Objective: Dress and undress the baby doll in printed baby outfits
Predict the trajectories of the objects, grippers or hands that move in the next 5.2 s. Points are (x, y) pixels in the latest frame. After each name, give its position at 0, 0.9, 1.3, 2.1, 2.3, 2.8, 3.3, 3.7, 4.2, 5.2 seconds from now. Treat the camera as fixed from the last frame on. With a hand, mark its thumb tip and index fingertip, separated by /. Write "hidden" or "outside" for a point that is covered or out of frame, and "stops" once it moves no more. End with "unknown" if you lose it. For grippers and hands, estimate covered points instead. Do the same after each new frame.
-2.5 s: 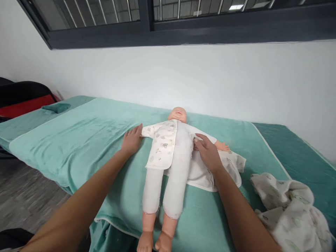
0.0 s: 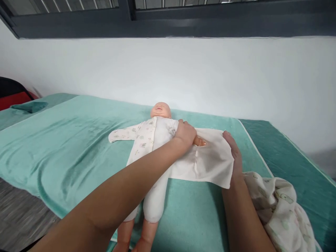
baby doll with white cloth body: (159, 148) (155, 158) stops
white printed baby shirt: hidden (171, 140) (168, 140) (161, 139) (158, 141) (158, 140) (154, 139) (152, 144) (158, 146) (157, 149)
left hand: (193, 139)/(190, 136) (170, 117)/(173, 116) (163, 113)/(166, 112) (147, 141)/(148, 138) (135, 172)/(137, 163) (137, 168)/(138, 161) (137, 166)/(142, 163) (126, 152)/(132, 152) (135, 134)/(138, 140) (134, 137)/(137, 140)

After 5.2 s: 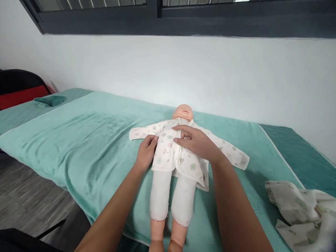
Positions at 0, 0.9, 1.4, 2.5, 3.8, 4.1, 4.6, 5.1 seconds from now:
baby doll with white cloth body: (176, 160) (176, 160) (179, 160) (193, 149) stops
white printed baby shirt: (180, 151) (181, 147) (181, 145) (190, 134) (192, 134) (192, 136) (193, 136) (194, 139)
left hand: (157, 137)/(159, 140) (158, 136)/(159, 140) (166, 142)/(165, 137) (145, 131)/(148, 121) (171, 157)/(170, 138) (168, 155)/(171, 142) (169, 149)/(175, 143) (165, 154)/(171, 150)
right hand: (176, 138)/(172, 130) (212, 121)/(207, 123) (203, 148)/(201, 156) (231, 147)/(231, 140) (212, 162)/(215, 150) (213, 159)/(215, 156) (213, 157)/(208, 143) (218, 168)/(221, 154)

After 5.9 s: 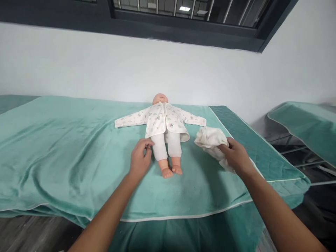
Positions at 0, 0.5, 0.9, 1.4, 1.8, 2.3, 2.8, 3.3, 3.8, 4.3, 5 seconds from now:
white printed baby pants: (214, 143) (180, 158) (175, 148) (165, 158) (162, 165) (164, 160) (164, 158) (164, 161) (164, 154) (164, 154) (166, 145)
left hand: (150, 148)/(154, 146) (172, 139)/(171, 140) (176, 96)/(170, 105) (143, 81)/(142, 63) (167, 95)/(165, 104) (166, 116)/(171, 116) (175, 93)/(167, 98) (178, 112)/(169, 110) (178, 128)/(174, 128) (178, 139)/(172, 136) (163, 117)/(167, 122)
right hand: (218, 143)/(218, 145) (175, 143)/(174, 147) (174, 135)/(170, 122) (183, 66)/(206, 103) (176, 116)/(182, 131) (207, 80)/(185, 113) unknown

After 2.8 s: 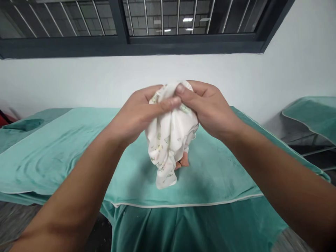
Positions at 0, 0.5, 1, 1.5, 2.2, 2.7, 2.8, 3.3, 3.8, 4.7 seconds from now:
white printed baby pants: (171, 132) (172, 138) (171, 137) (172, 136) (173, 132) (177, 131) (178, 133) (182, 137) (176, 142) (167, 145)
left hand: (176, 96)/(172, 100) (180, 108)/(174, 108) (181, 120)/(179, 122) (181, 127)/(178, 128) (170, 113)/(174, 118) (193, 136)/(191, 125) (198, 140)/(196, 119) (195, 145)/(197, 123) (173, 140)/(178, 127) (169, 131)/(176, 126)
right hand: (177, 84)/(182, 107) (178, 83)/(180, 105) (183, 90)/(178, 106) (175, 92)/(179, 100) (172, 98)/(178, 103) (182, 87)/(188, 97) (184, 87)/(190, 97) (187, 92)/(191, 100) (186, 95)/(189, 105) (176, 109)/(170, 116)

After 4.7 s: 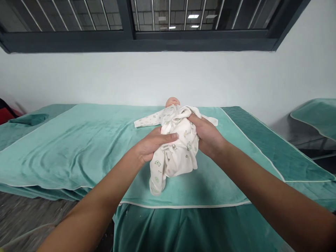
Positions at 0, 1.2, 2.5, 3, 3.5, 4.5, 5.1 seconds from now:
baby doll with white cloth body: (172, 111) (172, 111) (172, 111) (183, 127) (182, 125) (177, 124) (177, 124)
white printed baby pants: (176, 145) (175, 154) (185, 172) (187, 165) (184, 156) (176, 150) (173, 153)
left hand: (179, 130)/(184, 125) (176, 125)/(182, 123) (195, 158)/(196, 154) (197, 155)/(200, 149) (186, 139)/(190, 139) (173, 136)/(175, 134) (172, 139)/(177, 134)
right hand: (185, 108)/(178, 114) (181, 139)/(171, 129) (191, 158)/(190, 156) (201, 150)/(198, 149) unknown

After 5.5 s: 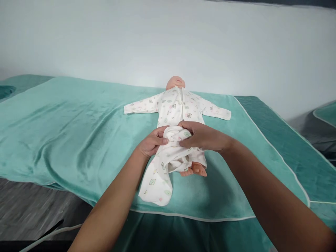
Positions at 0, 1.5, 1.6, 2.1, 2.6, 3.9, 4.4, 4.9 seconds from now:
white printed baby pants: (170, 157) (176, 152) (176, 152) (173, 151) (178, 149) (189, 157) (194, 180) (183, 175)
left hand: (170, 142)/(177, 132) (177, 147)/(181, 138) (177, 147)/(180, 139) (172, 131)/(176, 129) (175, 143)/(178, 137) (188, 144)/(185, 138) (190, 183)/(186, 172) (171, 169)/(171, 173)
right hand: (180, 144)/(179, 137) (180, 131)/(184, 129) (179, 131)/(184, 131) (178, 142)/(176, 138) (178, 130)/(182, 132) (184, 145)/(186, 141) (190, 160)/(185, 157) (180, 160)/(182, 158)

